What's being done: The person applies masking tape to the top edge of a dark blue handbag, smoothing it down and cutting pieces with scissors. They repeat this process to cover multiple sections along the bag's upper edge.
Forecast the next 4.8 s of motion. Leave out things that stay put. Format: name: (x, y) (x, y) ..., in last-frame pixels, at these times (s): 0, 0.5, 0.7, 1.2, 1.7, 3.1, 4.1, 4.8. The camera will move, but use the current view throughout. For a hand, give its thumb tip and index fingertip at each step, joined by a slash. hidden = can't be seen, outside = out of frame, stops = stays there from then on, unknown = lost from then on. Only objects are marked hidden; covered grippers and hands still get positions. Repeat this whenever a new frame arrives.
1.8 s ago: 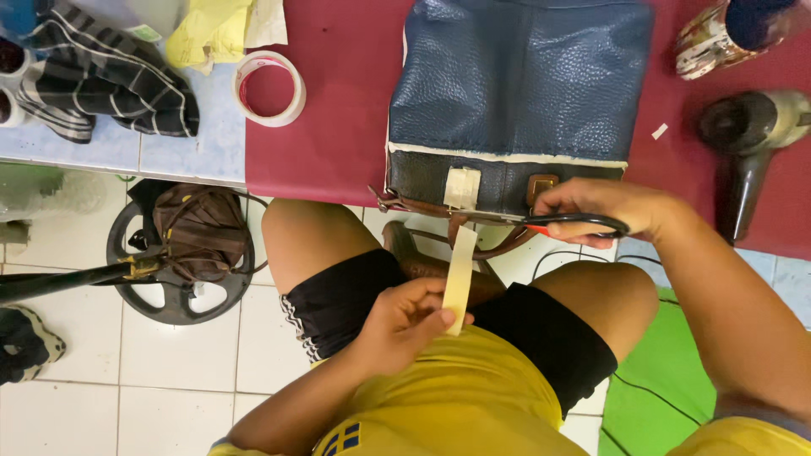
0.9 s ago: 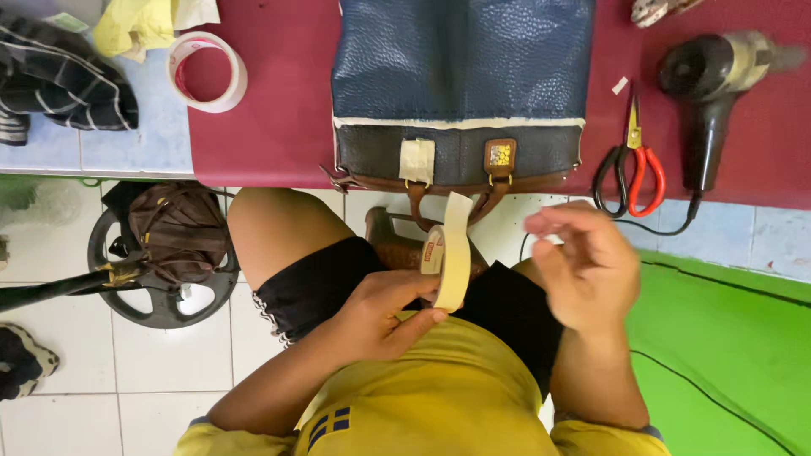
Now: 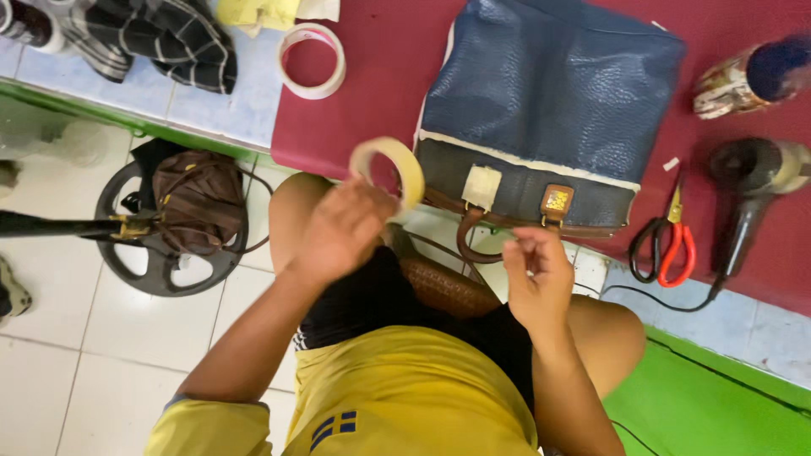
yellowish masking tape roll: (387, 175) (374, 129) stops
left hand: (389, 227)/(398, 208) (456, 210)/(472, 199) (458, 199)/(466, 195) (452, 208)/(469, 193) (447, 215)/(465, 198) (489, 196)/(483, 205) (494, 204)/(498, 198) (505, 210)/(506, 189)
right hand: (511, 245)/(516, 232) (493, 200)/(480, 197) (494, 205)/(479, 202) (494, 206)/(478, 198) (483, 205)/(482, 202) (526, 284)/(523, 277) (487, 285)/(485, 276) (478, 282)/(476, 273)

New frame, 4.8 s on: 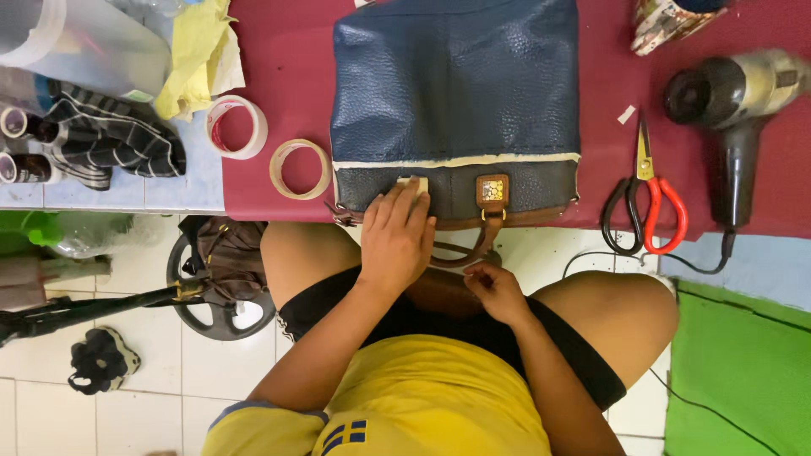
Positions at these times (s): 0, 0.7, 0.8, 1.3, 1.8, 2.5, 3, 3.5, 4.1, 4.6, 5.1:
left hand: (432, 214)/(427, 193) (430, 216)/(405, 180) (428, 215)/(403, 184) (427, 214)/(400, 190) (430, 211)/(410, 188) (433, 208)/(427, 183) (451, 245)/(424, 200) (422, 214)/(409, 188) (401, 199)/(399, 173) (407, 241)/(411, 207) (334, 208)/(331, 188)
right hand: (468, 281)/(465, 272) (469, 283)/(465, 274) (469, 283)/(465, 273) (467, 287)/(465, 277) (465, 289)/(464, 279) (466, 292)/(464, 279) (465, 293)/(462, 279) (464, 291)/(465, 278) (446, 271)/(447, 249) (426, 236)/(426, 194) (417, 228)/(415, 198)

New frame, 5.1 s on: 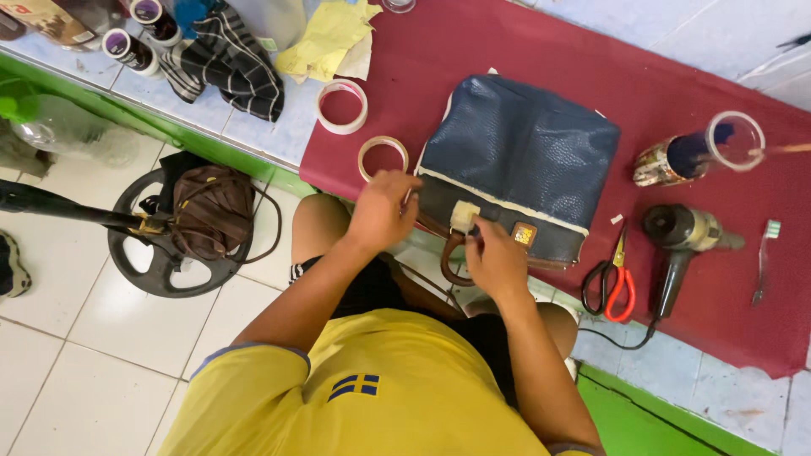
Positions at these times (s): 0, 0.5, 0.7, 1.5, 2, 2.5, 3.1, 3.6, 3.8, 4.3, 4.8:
yellowish masking tape roll: (383, 160) (377, 163) (379, 168) (378, 167) (404, 194) (494, 296) (534, 317) (530, 339) (526, 348) (521, 379) (507, 372)
left hand: (414, 200)/(421, 184) (380, 190)/(378, 182) (381, 194)/(378, 186) (384, 193)/(378, 183) (412, 223)/(403, 216) (482, 323)/(484, 310) (510, 335)/(505, 326) (512, 357)/(509, 348) (509, 367)/(506, 359) (511, 396)/(503, 388) (495, 396)/(489, 383)
right hand: (471, 239)/(473, 217) (429, 246)/(453, 208) (436, 233)/(457, 205) (446, 231)/(462, 203) (470, 247)/(474, 234) (547, 292)/(541, 269) (574, 318)/(571, 309) (562, 349)/(563, 342) (562, 359)/(562, 354) (549, 381)/(548, 384) (534, 374)/(536, 374)

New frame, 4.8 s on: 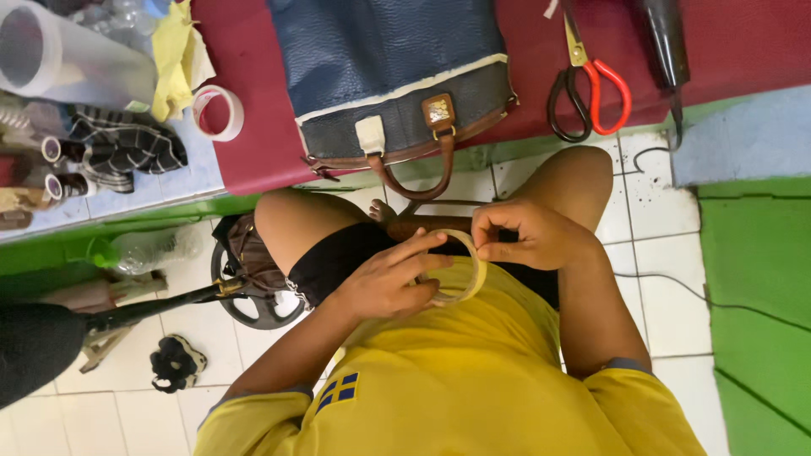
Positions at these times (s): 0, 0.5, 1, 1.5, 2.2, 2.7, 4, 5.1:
yellowish masking tape roll: (450, 266) (413, 286) (384, 271) (390, 250) (434, 209) (415, 186) (393, 119) (391, 120)
left hand: (442, 296)/(435, 287) (412, 318)/(401, 306) (384, 295)/(379, 287) (378, 289)/(381, 278) (436, 250)/(431, 234) (430, 196)/(428, 176) (421, 122)/(416, 120) (414, 125)/(414, 128)
right hand: (473, 254)/(483, 253) (432, 268)/(449, 270) (404, 256)/(402, 249) (426, 221)/(423, 221) (457, 180)/(450, 168) (466, 145)/(457, 126) (463, 103)/(468, 95) (462, 102)/(474, 99)

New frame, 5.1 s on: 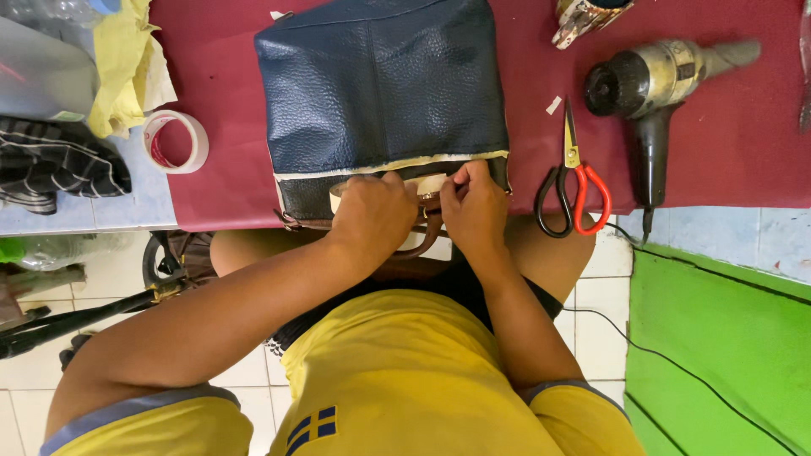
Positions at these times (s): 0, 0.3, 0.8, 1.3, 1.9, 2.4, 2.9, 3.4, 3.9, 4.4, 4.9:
left hand: (397, 202)/(397, 203) (397, 200)/(398, 203) (396, 200)/(396, 201) (396, 201)/(399, 199) (397, 200)/(397, 200) (393, 197)/(392, 199) (395, 197)/(391, 201) (400, 211)/(396, 183) (400, 216)/(402, 194) (398, 212)/(399, 188) (399, 219)/(397, 194)
right hand: (449, 183)/(462, 183) (450, 183)/(463, 185) (450, 181)/(462, 185) (449, 183)/(438, 181) (447, 191)/(435, 179) (438, 201)/(426, 184) (438, 205)/(423, 188) (436, 205)/(421, 190) (439, 207)/(420, 196) (438, 215)/(424, 205) (435, 216)/(423, 197)

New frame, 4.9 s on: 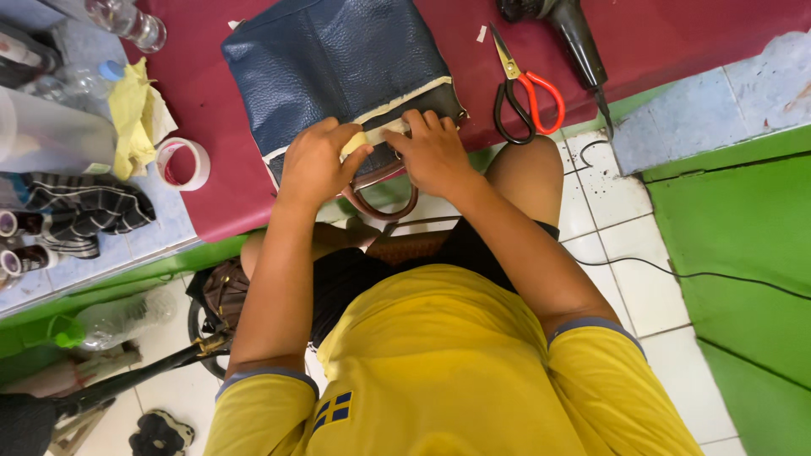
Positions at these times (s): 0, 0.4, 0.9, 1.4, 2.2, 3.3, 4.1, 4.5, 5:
scissors with red and black handles: (514, 77) (514, 78) (480, 182) (419, 192) (409, 189) (406, 189) (404, 186) stops
right hand: (404, 153)/(387, 137) (525, 127)/(539, 99) (458, 223)/(473, 197) (421, 206)/(425, 221) (406, 203)/(414, 216) (402, 204)/(413, 214) (399, 197)/(410, 209) (397, 193)/(407, 205) (397, 191)/(409, 205)

